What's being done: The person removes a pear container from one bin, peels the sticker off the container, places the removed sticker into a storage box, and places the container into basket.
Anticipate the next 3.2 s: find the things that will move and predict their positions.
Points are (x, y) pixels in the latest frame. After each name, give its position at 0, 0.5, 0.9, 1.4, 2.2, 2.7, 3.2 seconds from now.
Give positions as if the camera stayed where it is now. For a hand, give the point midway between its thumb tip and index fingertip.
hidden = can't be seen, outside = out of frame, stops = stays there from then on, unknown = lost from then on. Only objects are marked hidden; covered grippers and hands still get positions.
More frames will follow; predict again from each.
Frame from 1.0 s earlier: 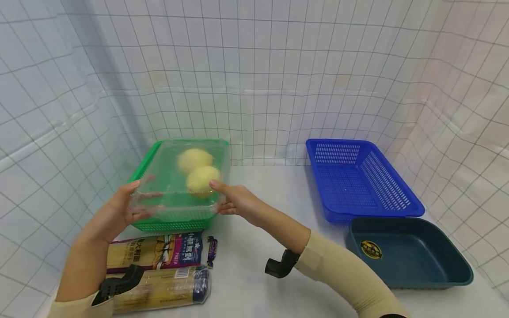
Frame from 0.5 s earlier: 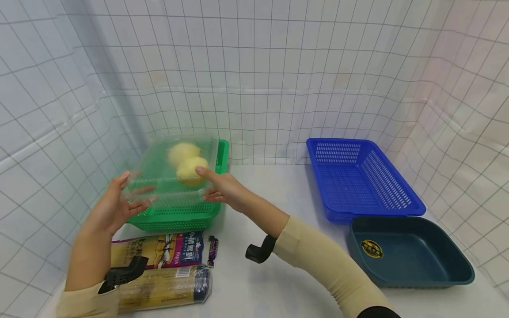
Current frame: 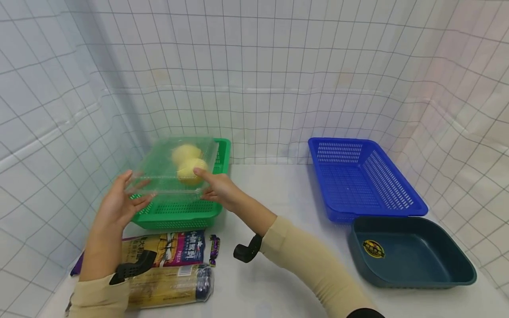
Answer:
clear plastic container of pears: (175, 171) (176, 175) (177, 179) (180, 182) (183, 185) stops
left hand: (130, 171) (130, 177) (135, 179) (134, 181) (144, 189) (139, 190) (138, 190)
right hand: (195, 174) (195, 177) (194, 180) (197, 180) (198, 184) (192, 183) (191, 184)

